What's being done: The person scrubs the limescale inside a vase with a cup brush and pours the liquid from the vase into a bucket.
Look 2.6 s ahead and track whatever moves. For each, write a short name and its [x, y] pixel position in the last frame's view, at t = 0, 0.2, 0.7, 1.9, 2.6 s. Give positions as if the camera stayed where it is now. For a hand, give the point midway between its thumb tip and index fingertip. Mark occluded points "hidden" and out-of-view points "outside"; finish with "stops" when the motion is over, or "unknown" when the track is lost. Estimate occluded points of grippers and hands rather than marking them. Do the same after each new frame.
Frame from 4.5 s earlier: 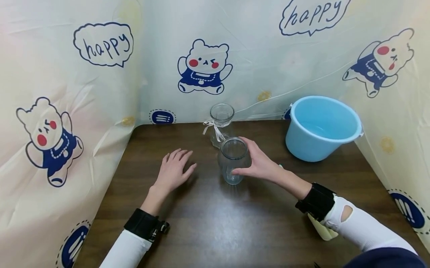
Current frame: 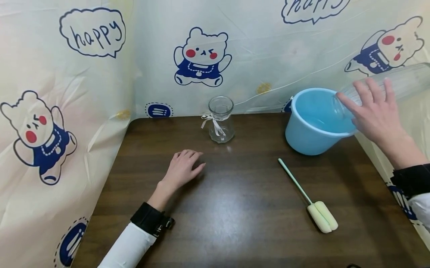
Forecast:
tall ribbed glass vase: [383, 91] [385, 95] [382, 110] [286, 132] [262, 120]
right hand: [342, 109] [346, 106] [360, 104] [285, 121] [259, 108]

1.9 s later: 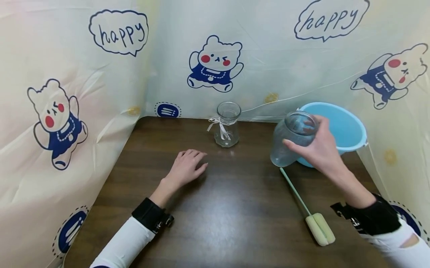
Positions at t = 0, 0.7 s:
tall ribbed glass vase: [292, 139] [269, 127]
right hand: [293, 129] [267, 116]

